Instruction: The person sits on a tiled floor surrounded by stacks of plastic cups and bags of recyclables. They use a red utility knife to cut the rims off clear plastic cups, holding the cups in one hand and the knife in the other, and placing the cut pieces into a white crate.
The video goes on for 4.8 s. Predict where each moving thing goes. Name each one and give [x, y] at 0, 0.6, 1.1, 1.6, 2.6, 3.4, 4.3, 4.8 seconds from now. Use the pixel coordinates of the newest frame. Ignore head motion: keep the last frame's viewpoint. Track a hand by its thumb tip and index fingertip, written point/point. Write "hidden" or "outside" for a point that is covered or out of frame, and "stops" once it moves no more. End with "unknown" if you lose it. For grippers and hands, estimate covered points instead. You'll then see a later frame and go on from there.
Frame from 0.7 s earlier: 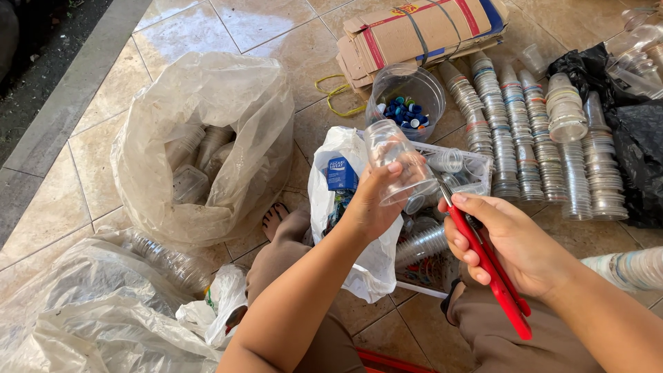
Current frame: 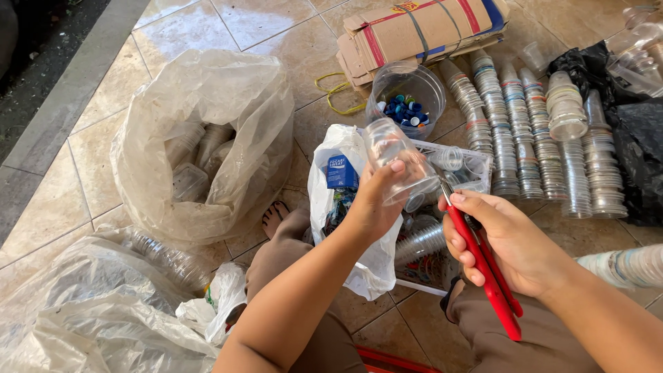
clear plastic cup: [399, 162] [400, 165] [399, 166] [399, 166] [400, 164] [393, 158] [391, 155] [386, 154]
left hand: [397, 167]/[410, 150] [399, 166]/[402, 143] [401, 170]/[402, 146] [404, 168]/[402, 148] [392, 155]/[396, 149] [407, 156]/[387, 134] [406, 157]/[383, 131] [406, 163]/[378, 124]

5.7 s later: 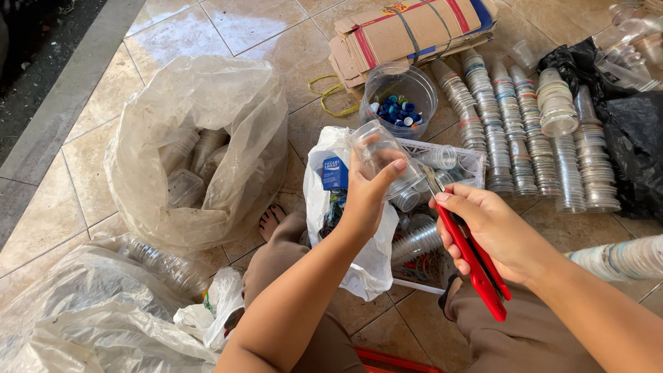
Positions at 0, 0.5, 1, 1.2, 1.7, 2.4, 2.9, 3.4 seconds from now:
clear plastic cup: [385, 160] [383, 161] [383, 164] [380, 165] [357, 174] [342, 167] [334, 166] [351, 162]
red utility knife: [467, 247] [465, 245] [469, 239] [473, 226] [427, 212] [417, 208] [411, 220] [468, 210]
left hand: [404, 163]/[378, 136] [404, 162]/[370, 136] [401, 161]/[356, 144] [396, 174]/[351, 138] [384, 185]/[328, 147] [365, 169]/[310, 137] [309, 143]/[338, 148] [368, 172]/[367, 160]
right hand: [440, 195]/[432, 207] [441, 194]/[432, 205] [446, 185]/[437, 193] [454, 181]/[445, 181] [400, 193]/[402, 198] [389, 189]/[394, 178] [382, 198]/[383, 196] [429, 167]/[422, 155]

